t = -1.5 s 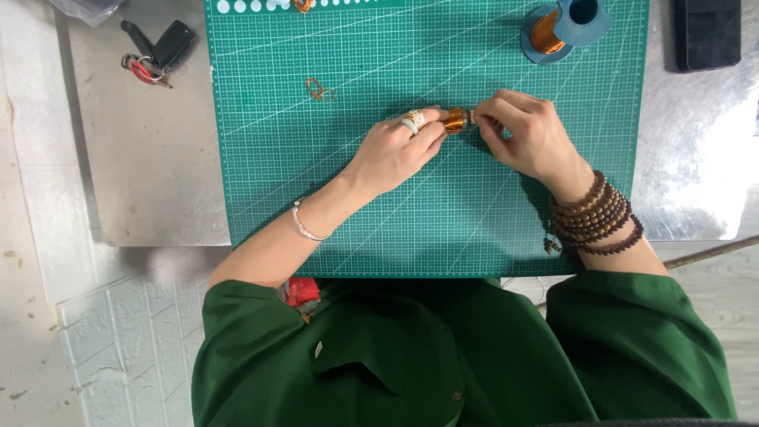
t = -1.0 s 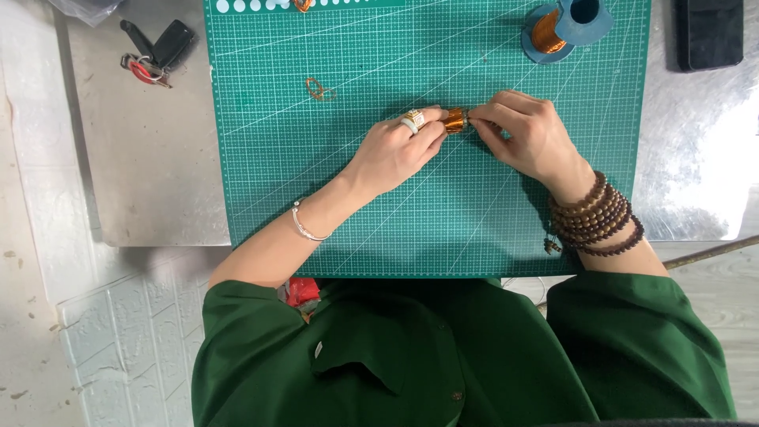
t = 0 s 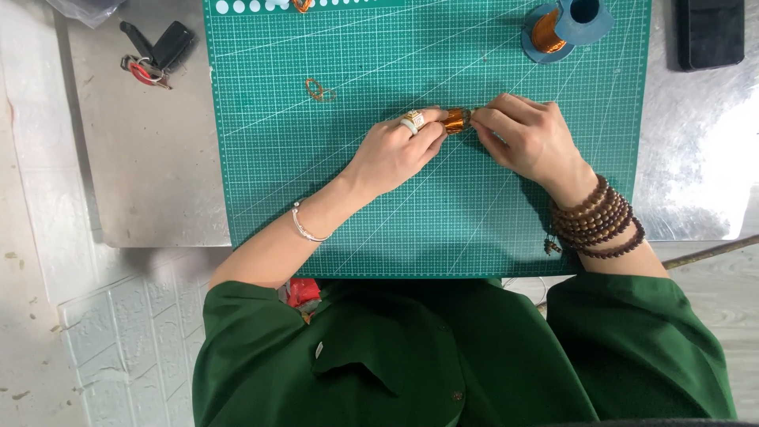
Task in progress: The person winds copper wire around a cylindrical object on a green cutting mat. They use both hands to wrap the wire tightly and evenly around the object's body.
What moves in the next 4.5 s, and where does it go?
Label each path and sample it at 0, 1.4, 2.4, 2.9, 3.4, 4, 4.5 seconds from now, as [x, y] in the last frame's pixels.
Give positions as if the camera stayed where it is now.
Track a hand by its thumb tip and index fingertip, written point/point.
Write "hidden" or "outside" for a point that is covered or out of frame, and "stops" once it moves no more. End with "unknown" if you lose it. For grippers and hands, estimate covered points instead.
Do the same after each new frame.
left hand: [441, 132]/[434, 134] [441, 135]/[441, 132] [429, 131]/[428, 119] [403, 99]/[398, 110] [419, 118]/[417, 116] [442, 120]/[445, 125] [419, 103]/[419, 110]
right hand: [475, 118]/[475, 120] [473, 119]/[479, 128] [475, 118]/[472, 104] [473, 122]/[481, 111] [464, 132]/[473, 111] [467, 123]/[469, 109] [460, 120]/[472, 114]

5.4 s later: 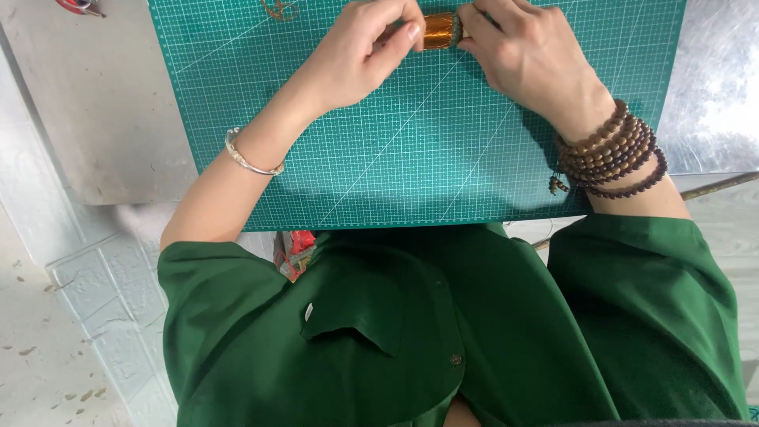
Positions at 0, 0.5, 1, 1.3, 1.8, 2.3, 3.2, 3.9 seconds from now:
left hand: [419, 29]/[416, 45] [414, 9]/[418, 11] [438, 28]/[414, 50] [437, 27]/[437, 24] [428, 16]/[417, 20] [429, 16]/[397, 43] [440, 36]/[400, 43] [426, 35]/[387, 60]
right hand: [458, 35]/[468, 19] [461, 31]/[470, 20] [461, 33]/[472, 19] [458, 30]/[475, 25] [453, 31]/[475, 33] [455, 33]/[468, 23] [476, 40]/[486, 30] [466, 43]/[473, 31]

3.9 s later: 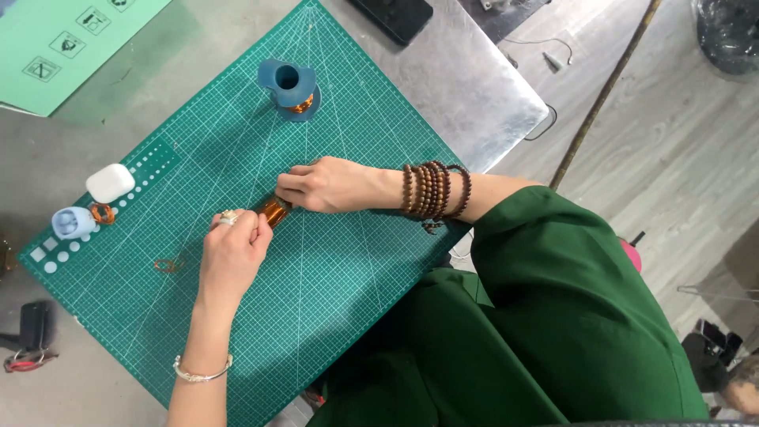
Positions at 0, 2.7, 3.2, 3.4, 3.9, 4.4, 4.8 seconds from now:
left hand: [265, 215]/[249, 246] [256, 221]/[259, 220] [263, 222]/[252, 231] [264, 221]/[253, 223] [264, 218]/[256, 225] stops

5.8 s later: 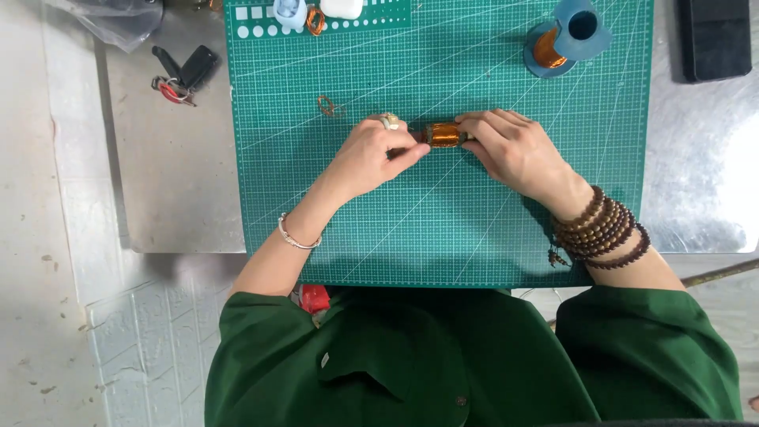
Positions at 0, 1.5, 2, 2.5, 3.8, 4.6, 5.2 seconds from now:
copper-wound motor armature: [444, 134] [439, 137] [440, 138] [431, 148] [431, 152] stops
left hand: [426, 149]/[407, 164] [425, 161]/[403, 179] [421, 130]/[416, 134] [427, 155]/[396, 173] [419, 146]/[401, 160] [425, 166]/[417, 179] [415, 152]/[398, 164]
right hand: [460, 141]/[460, 132] [461, 137]/[455, 133] [457, 136]/[452, 133] [451, 145]/[444, 142] [429, 166]/[434, 135] [428, 165]/[432, 143] [429, 164]/[438, 143]

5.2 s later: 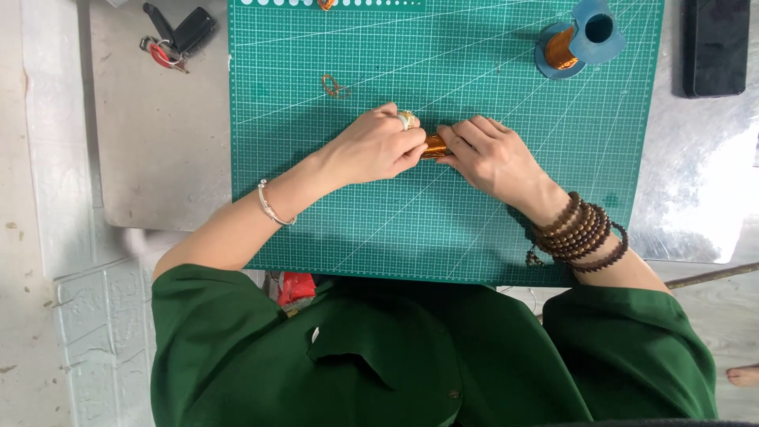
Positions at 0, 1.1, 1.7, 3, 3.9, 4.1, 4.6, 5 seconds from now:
copper-wound motor armature: [434, 146] [435, 146] [436, 144] [434, 146] [432, 94] [437, 106] stops
left hand: [422, 143]/[403, 154] [426, 137]/[411, 144] [433, 146]/[426, 151] [395, 119]/[388, 137] [442, 106]/[442, 74] [446, 115]/[442, 80] [446, 116]/[450, 88] [449, 117]/[443, 89]
right hand: [436, 156]/[446, 135] [435, 152]/[443, 133] [436, 153]/[446, 132] [441, 154]/[445, 132] [443, 127]/[452, 114] [447, 126]/[453, 123] [452, 128]/[436, 125] [471, 116]/[465, 137]

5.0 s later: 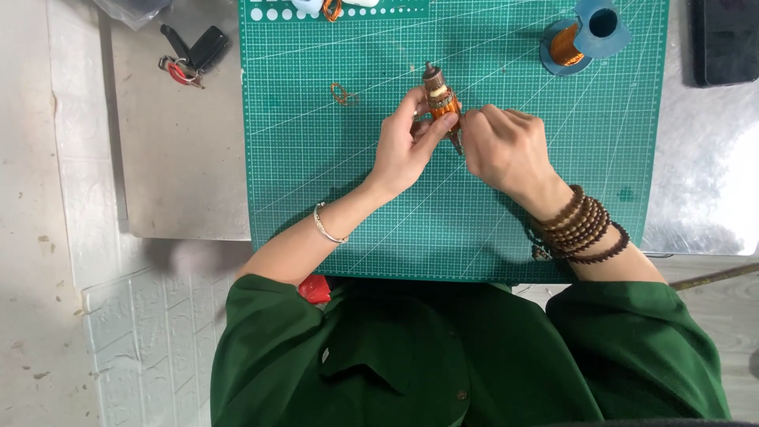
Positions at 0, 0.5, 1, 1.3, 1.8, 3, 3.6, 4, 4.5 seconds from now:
left hand: [453, 117]/[446, 90] [445, 112]/[439, 88] [456, 123]/[451, 97] [449, 120]/[446, 95] [456, 132]/[448, 104] [445, 122]/[450, 95] [450, 132]/[453, 97] [452, 134]/[455, 102] [445, 124]/[440, 86]
right hand: [474, 115]/[470, 136] [465, 130]/[464, 153] [462, 130]/[456, 122] [470, 122]/[468, 120] [465, 148]/[461, 162] [459, 134]/[464, 151] [474, 139]/[478, 153] [468, 141]/[472, 157] [470, 147]/[478, 166]

